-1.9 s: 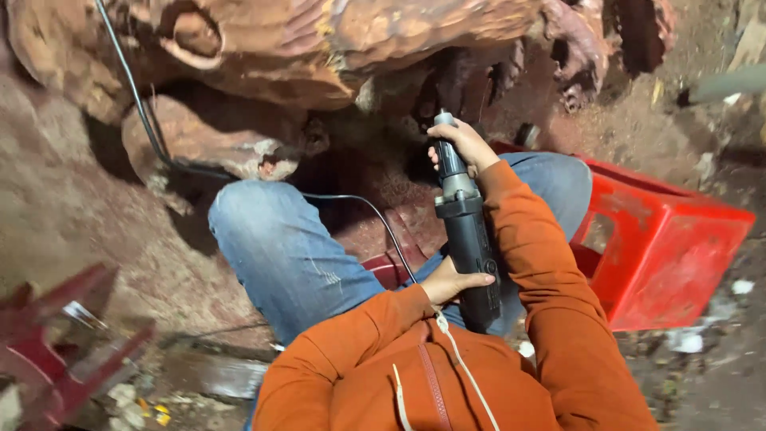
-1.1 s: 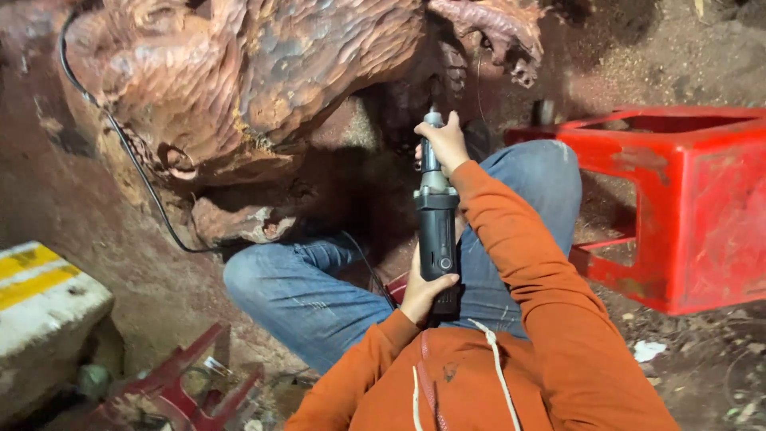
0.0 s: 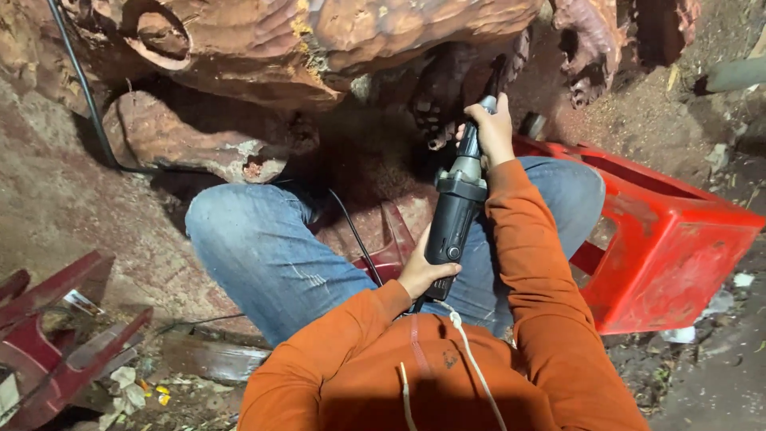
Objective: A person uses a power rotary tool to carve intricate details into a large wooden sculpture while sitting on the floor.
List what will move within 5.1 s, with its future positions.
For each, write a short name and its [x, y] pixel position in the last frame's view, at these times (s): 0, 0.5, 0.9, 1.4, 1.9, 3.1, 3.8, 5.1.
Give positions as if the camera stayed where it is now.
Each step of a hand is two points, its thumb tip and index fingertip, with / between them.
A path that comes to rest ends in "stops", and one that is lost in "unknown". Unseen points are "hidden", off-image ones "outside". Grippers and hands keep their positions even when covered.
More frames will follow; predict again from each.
left hand: [458, 269]/[436, 218] [464, 270]/[439, 219] [470, 267]/[443, 218] [469, 265]/[443, 218] [477, 263]/[447, 216] [470, 260]/[440, 216] [466, 264]/[440, 217] [451, 268]/[432, 226]
right hand: [468, 108]/[500, 94] [469, 109]/[486, 99] [468, 109]/[487, 98] [471, 108]/[488, 101] [462, 111]/[482, 102] [462, 108]/[467, 108] [465, 116]/[479, 109] [455, 129]/[465, 131]

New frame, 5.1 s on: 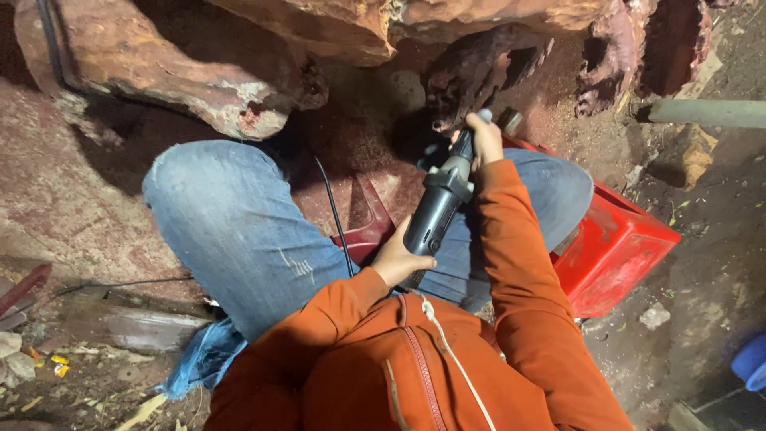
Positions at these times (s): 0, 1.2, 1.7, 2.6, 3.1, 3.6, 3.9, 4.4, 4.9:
black and gray rotary tool: [445, 194] [430, 197] [450, 177] [473, 139] [465, 141] [468, 139] [469, 138] [469, 130] [465, 131]
left hand: [443, 260]/[426, 214] [432, 260]/[410, 209] [448, 247]/[425, 181] [465, 209]/[440, 148] [451, 209]/[430, 146] [449, 209]/[425, 147] [447, 212]/[432, 157] [460, 209]/[443, 155] [456, 209]/[438, 157]
right hand: [463, 115]/[469, 118] [455, 121]/[460, 122] [489, 89]/[491, 85] [518, 51]/[518, 49] [514, 55]/[513, 51] [521, 49]/[524, 49] [520, 57]/[528, 39] [506, 50]/[514, 47] [499, 50]/[511, 44]

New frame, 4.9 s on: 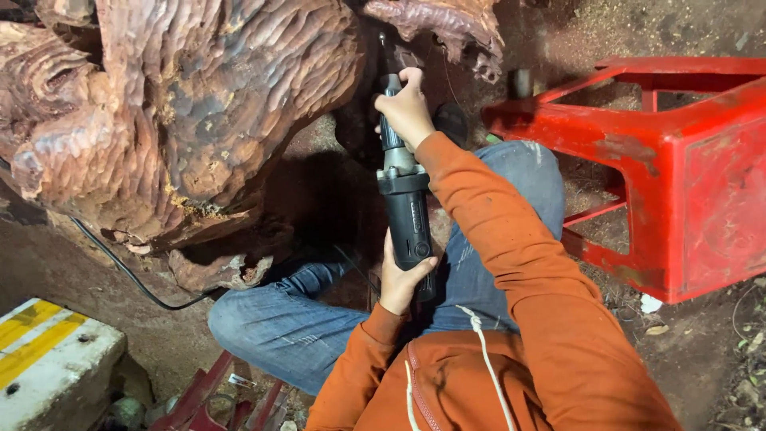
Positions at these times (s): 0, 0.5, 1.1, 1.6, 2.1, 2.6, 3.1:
black and gray rotary tool: [403, 188] [399, 201] [394, 206] [393, 210] [393, 214] stops
left hand: [433, 263]/[400, 221] [431, 269]/[399, 231] [427, 275]/[393, 238] [424, 278]/[392, 241] [425, 280]/[390, 244] stops
right hand: [383, 104]/[400, 77] [371, 118]/[393, 78] [363, 122]/[394, 76] [363, 127]/[396, 78] [361, 132]/[397, 81] [359, 141]/[398, 91] [368, 136]/[402, 84]

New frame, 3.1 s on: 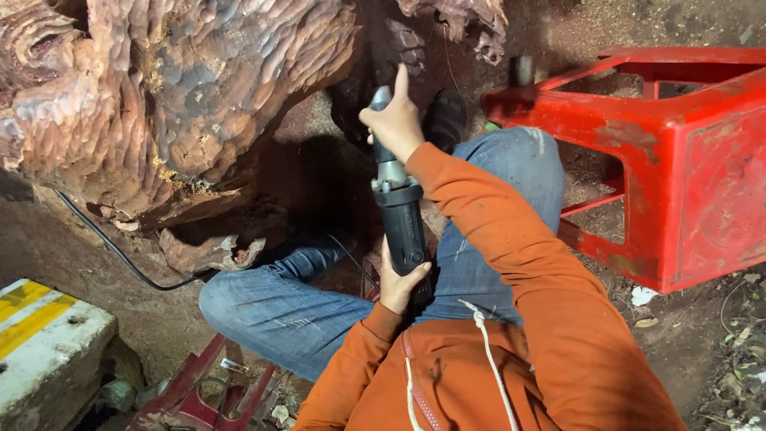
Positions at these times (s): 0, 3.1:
black and gray rotary tool: [399, 200] [394, 249]
left hand: [428, 267]/[396, 228] [410, 375]/[382, 323]
right hand: [371, 116]/[406, 62] [396, 140]/[390, 141]

